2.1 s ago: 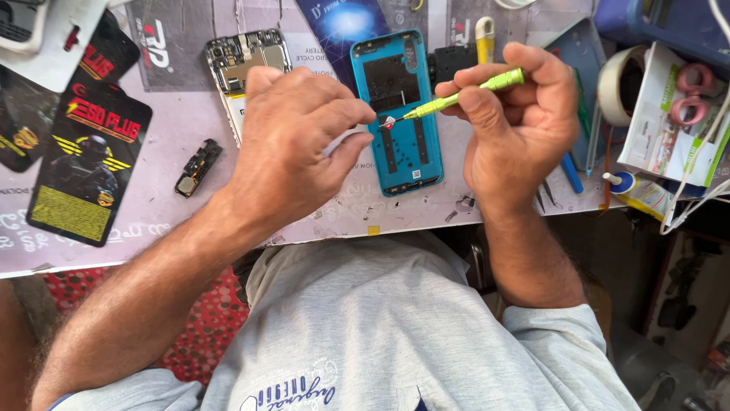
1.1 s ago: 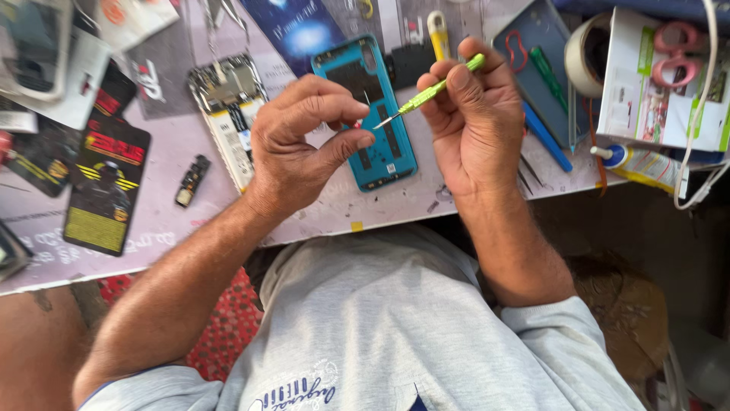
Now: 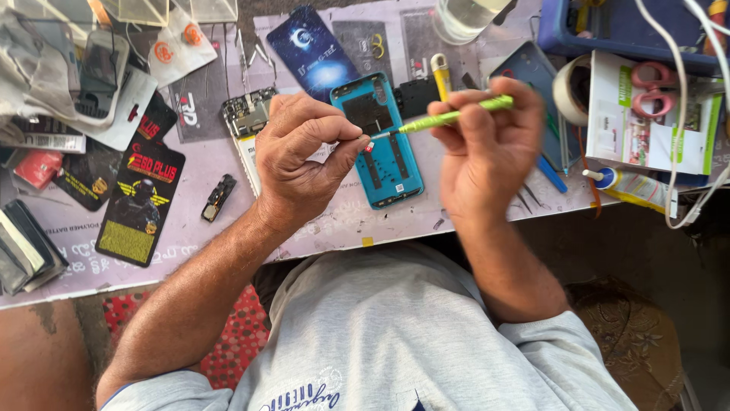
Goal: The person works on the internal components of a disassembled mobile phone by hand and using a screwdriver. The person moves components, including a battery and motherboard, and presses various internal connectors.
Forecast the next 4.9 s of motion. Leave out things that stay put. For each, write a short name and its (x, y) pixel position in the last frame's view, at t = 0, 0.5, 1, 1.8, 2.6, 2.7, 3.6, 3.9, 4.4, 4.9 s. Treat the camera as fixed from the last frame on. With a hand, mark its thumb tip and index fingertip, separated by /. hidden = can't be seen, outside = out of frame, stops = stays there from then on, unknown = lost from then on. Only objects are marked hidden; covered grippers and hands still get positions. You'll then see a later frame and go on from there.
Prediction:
lime green screwdriver: (452, 116) (443, 127) (436, 127) (429, 137) (404, 161) (402, 161) (396, 164) (390, 168) (383, 172) (399, 170)
left hand: (368, 138)/(354, 135) (371, 149)/(355, 148) (366, 146)/(352, 151) (317, 167)/(315, 151) (336, 199)/(329, 187) (336, 203)/(331, 188) (344, 198)/(333, 191) (343, 197)/(333, 191) (340, 194)/(332, 194) (314, 204)/(317, 186)
right hand: (477, 111)/(497, 82) (460, 121)/(490, 96) (445, 124)/(484, 89) (430, 147)/(476, 104) (407, 165)/(435, 122) (405, 165)/(433, 121) (402, 169)/(426, 127) (394, 178)/(417, 130) (383, 186)/(402, 138) (400, 181)/(424, 134)

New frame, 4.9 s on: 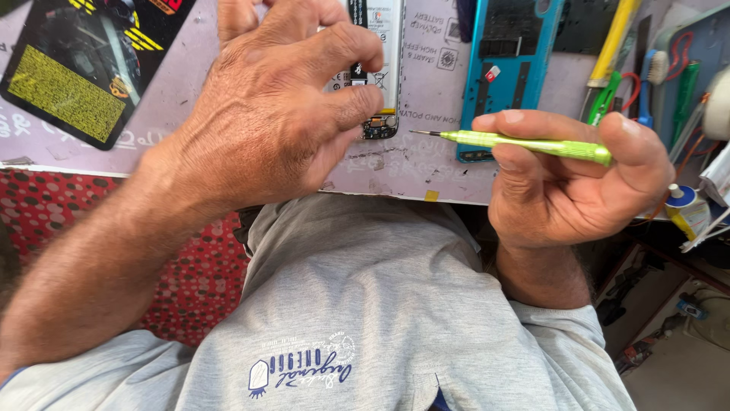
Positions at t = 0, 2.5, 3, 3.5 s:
lime green screwdriver: (520, 144) (493, 148) (518, 145) (514, 139)
opened phone with exposed battery: (371, 29) (374, 70) (376, 75) (372, 68)
left hand: (347, 127)/(367, 104) (386, 115)/outside (388, 116)/outside (380, 121)/outside
right hand: (502, 155)/(618, 119) (485, 163)/(576, 125) (512, 156)/(617, 124) (507, 152)/(605, 117)

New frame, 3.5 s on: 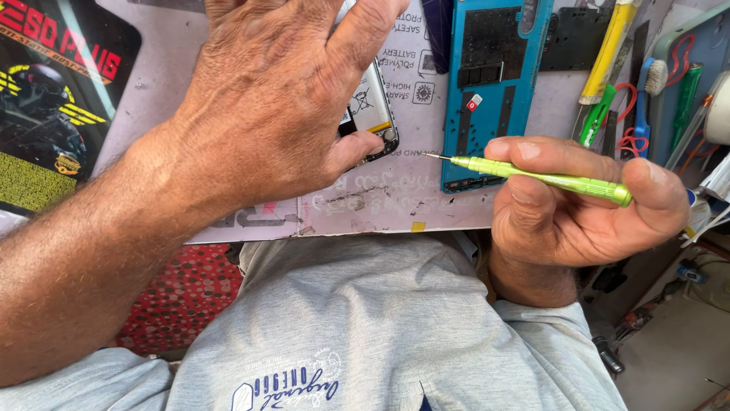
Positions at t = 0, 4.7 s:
lime green screwdriver: (534, 178) (423, 201)
right hand: (524, 192)/(645, 164) (419, 228)/(455, 212)

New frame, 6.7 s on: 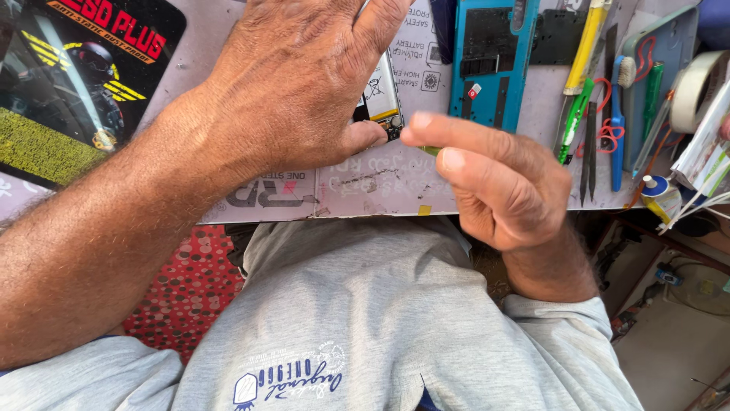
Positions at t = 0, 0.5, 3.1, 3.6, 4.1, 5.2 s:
lime green screwdriver: (431, 150) (427, 146) hidden (547, 138) (571, 100) (562, 109)
opened phone with exposed battery: hidden (381, 84) hidden (374, 70) (328, 58) (328, 58)
right hand: (438, 162)/(449, 148) (445, 158)/(450, 157) (442, 151)/(461, 153) (505, 149)/(529, 111) (541, 108)/(564, 84) (501, 118)/(509, 103)

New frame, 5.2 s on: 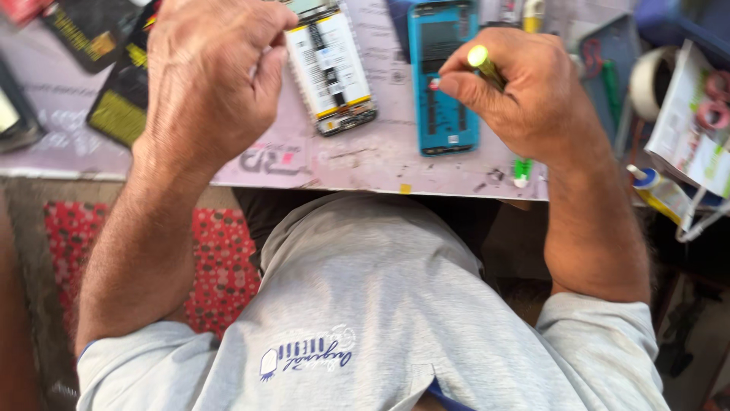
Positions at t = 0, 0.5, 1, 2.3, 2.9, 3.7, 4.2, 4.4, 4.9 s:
lime green screwdriver: (486, 66) (470, 70) (449, 90) (421, 130) (397, 139) (399, 106) (391, 98) (385, 100) (512, 101)
opened phone with exposed battery: (325, 55) (325, 55) (325, 55) (325, 55) (325, 55) (335, 69) stops
small black speaker module: hidden (276, 98) (333, 108) (363, 132) (354, 132) (357, 131) stops
left hand: (266, 58)/(280, 37) (276, 117)/(253, 105) (297, 113)/(297, 111) (323, 141)/(321, 123) (335, 153)/(333, 135) (338, 157)/(338, 142) (343, 156)/(340, 148) (342, 156)/(340, 148) (340, 145)/(346, 142)
right hand: (447, 78)/(454, 72) (431, 97)/(438, 70) (404, 121)/(407, 83) (394, 138)/(383, 110) (375, 139)/(366, 110) (372, 123)/(373, 102) (370, 123)/(386, 99) (366, 124)/(387, 104) (488, 108)/(496, 94)

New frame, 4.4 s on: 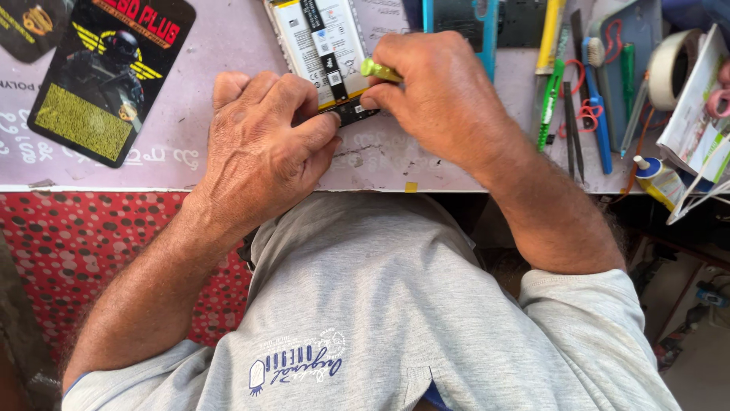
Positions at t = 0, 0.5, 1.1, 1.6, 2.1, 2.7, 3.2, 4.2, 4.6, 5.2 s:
lime green screwdriver: (382, 72) (545, 88) (538, 93) (465, 123) (368, 47) (361, 37) (366, 38) (417, 75) stops
opened phone with exposed battery: (321, 40) (353, 41) (358, 31) (370, 34) (384, 36) (365, 61) (375, 53) (424, 79) (414, 84) (405, 90)
small black speaker module: (350, 111) (355, 115) (348, 114) (356, 115) (351, 116) (339, 112) (323, 116) (357, 142) stops
left hand: (332, 141)/(329, 133) (330, 129)/(336, 126) (328, 131)/(342, 126) (333, 133)/(352, 122) (314, 120)/(306, 63) (302, 93)/(276, 60) (307, 67)/(296, 58) (367, 127)/(325, 58) (367, 129)/(322, 58) (360, 136)/(321, 59)
right hand: (359, 101)/(385, 77) (516, 98)/(524, 76) (525, 97)/(567, 70) (456, 123)/(456, 115) (355, 63)/(370, 31) (344, 72)/(361, 31) (348, 73)/(368, 49) (379, 127)/(368, 117) (373, 130)/(364, 117) (371, 114)/(377, 120)

